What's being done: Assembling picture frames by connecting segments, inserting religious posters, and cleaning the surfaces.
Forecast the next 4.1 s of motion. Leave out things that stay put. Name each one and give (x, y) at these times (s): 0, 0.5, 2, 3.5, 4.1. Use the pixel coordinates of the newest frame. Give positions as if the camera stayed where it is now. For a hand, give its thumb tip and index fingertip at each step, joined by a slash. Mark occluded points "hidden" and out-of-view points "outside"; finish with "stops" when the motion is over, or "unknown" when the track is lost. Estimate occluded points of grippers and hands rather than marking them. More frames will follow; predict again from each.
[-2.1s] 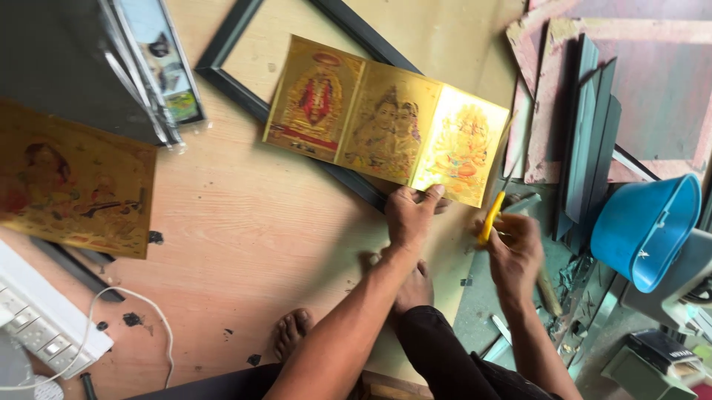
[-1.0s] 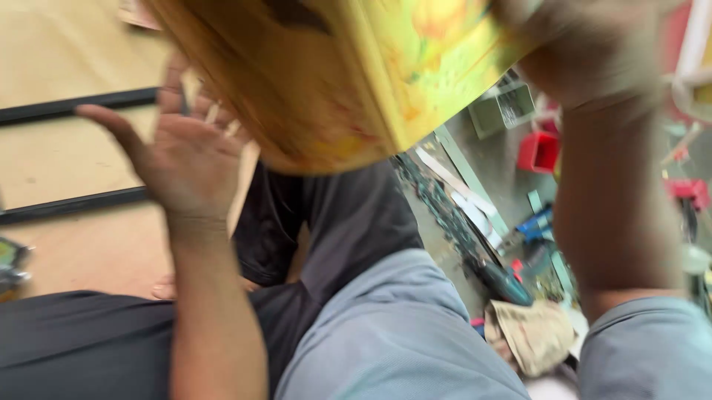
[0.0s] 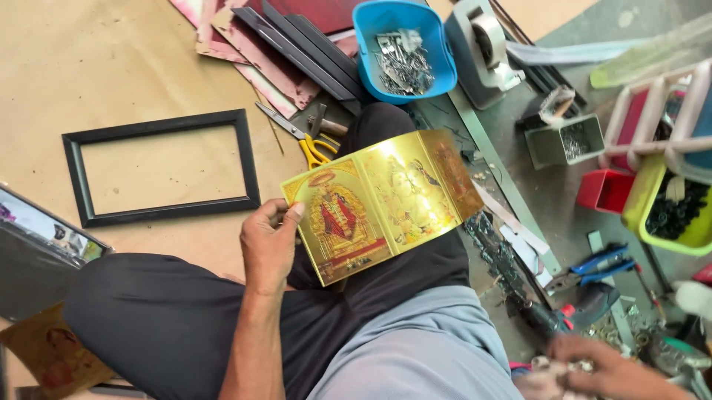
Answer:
three-panel gold religious poster: (384, 202) (368, 187) (388, 200) (379, 198) (375, 182)
beige cleaning cloth: (551, 378) (349, 206) outside (247, 240) (259, 266)
left hand: (302, 205)/(301, 205) (309, 206)/(307, 208) (341, 190)/(345, 197) (355, 209)/(356, 206) (334, 200)/(334, 212)
right hand: (566, 378)/(556, 364) (384, 186)/(388, 157) (450, 297)/(437, 279) (396, 194)/(375, 169) (373, 217)/(363, 188)

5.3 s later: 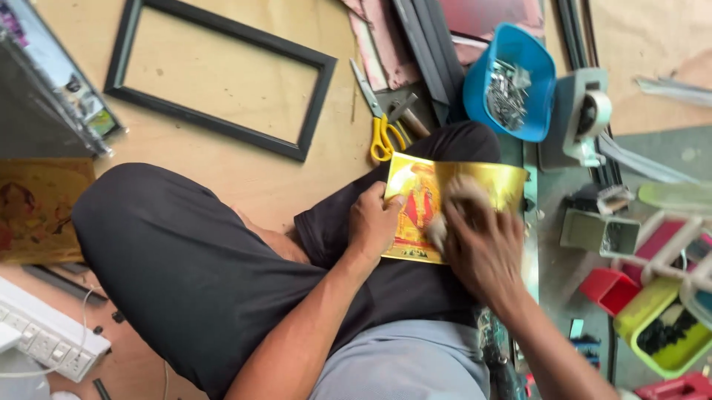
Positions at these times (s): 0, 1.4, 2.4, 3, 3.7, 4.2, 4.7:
three-panel gold religious poster: (454, 206) (454, 209) (425, 220) (425, 225) (412, 227) (406, 233) (404, 232)
beige cleaning cloth: (462, 211) (467, 226) (472, 193) (487, 210) (479, 232) (476, 228) (472, 222)
left hand: (399, 194)/(391, 200) (386, 194)/(372, 194) (350, 211)/(334, 218) (350, 204)/(344, 188) (419, 189)/(411, 184) (414, 185)/(408, 185) (414, 184)/(407, 183)
right hand: (446, 232)/(446, 200) (468, 247)/(471, 220) (445, 203)/(468, 166) (454, 210)/(486, 174) (463, 245)/(471, 212) (453, 247)/(455, 204) (446, 241)/(444, 204)

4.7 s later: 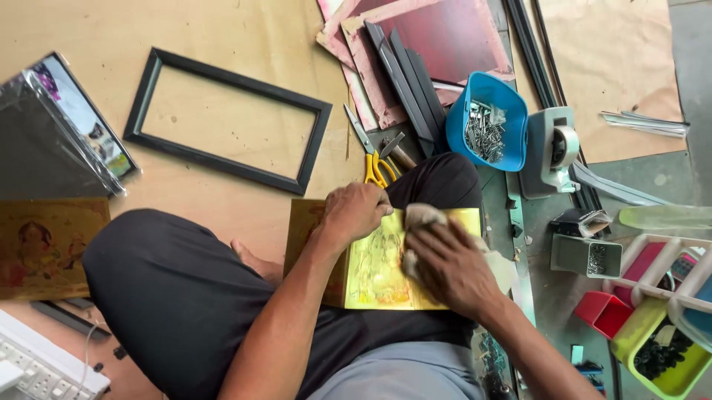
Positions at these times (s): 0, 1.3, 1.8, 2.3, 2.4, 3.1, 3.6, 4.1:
three-panel gold religious poster: (382, 258) outside outside outside stops
black rectangular picture frame: (228, 121) (228, 121) (228, 121) (228, 121) (228, 121) (276, 106) (290, 80) (290, 80)
bundle of plastic-wrapped framed pictures: (61, 133) (61, 133) (61, 133) (61, 133) (61, 133) (61, 133) (61, 133) outside
left hand: (391, 212)/(386, 211) outside outside outside (67, 346)/(34, 348) (81, 396)/(58, 384) (57, 237)/(17, 229) (61, 222)/(7, 213)

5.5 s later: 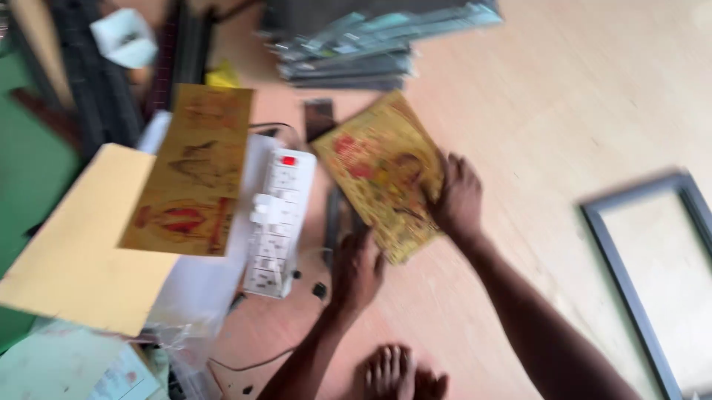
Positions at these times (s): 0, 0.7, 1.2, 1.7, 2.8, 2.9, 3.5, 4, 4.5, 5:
black rectangular picture frame: (662, 294) (705, 288) outside outside outside stops
beige cleaning cloth: hidden hidden hidden hidden outside outside (488, 335) (506, 322) (528, 303) (568, 310)
gold poster with three seated deities: (384, 178) (472, 271) (509, 284) stops
left hand: (385, 251)/(373, 222) (426, 279)/(397, 235) (407, 251)/(396, 222) (359, 224)/(353, 201) (431, 299)/(433, 256) (429, 294)/(430, 254) (408, 285)/(425, 251) (415, 302)/(413, 251) (425, 315)/(430, 255) (428, 321)/(437, 265)
right hand: (422, 181)/(444, 152) (660, 319)/(665, 302) unknown

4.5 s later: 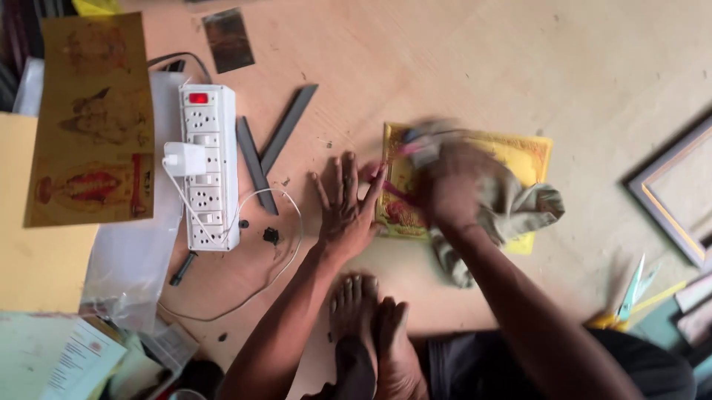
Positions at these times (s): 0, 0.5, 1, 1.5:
beige cleaning cloth: (484, 200) (524, 200) (527, 264) (532, 361)
left hand: (384, 228)/(380, 166) (389, 234)/(390, 176) (507, 288)/(516, 211) (542, 356)/(583, 344)
right hand: (443, 171)/(460, 143) (491, 166)/(506, 126) unknown

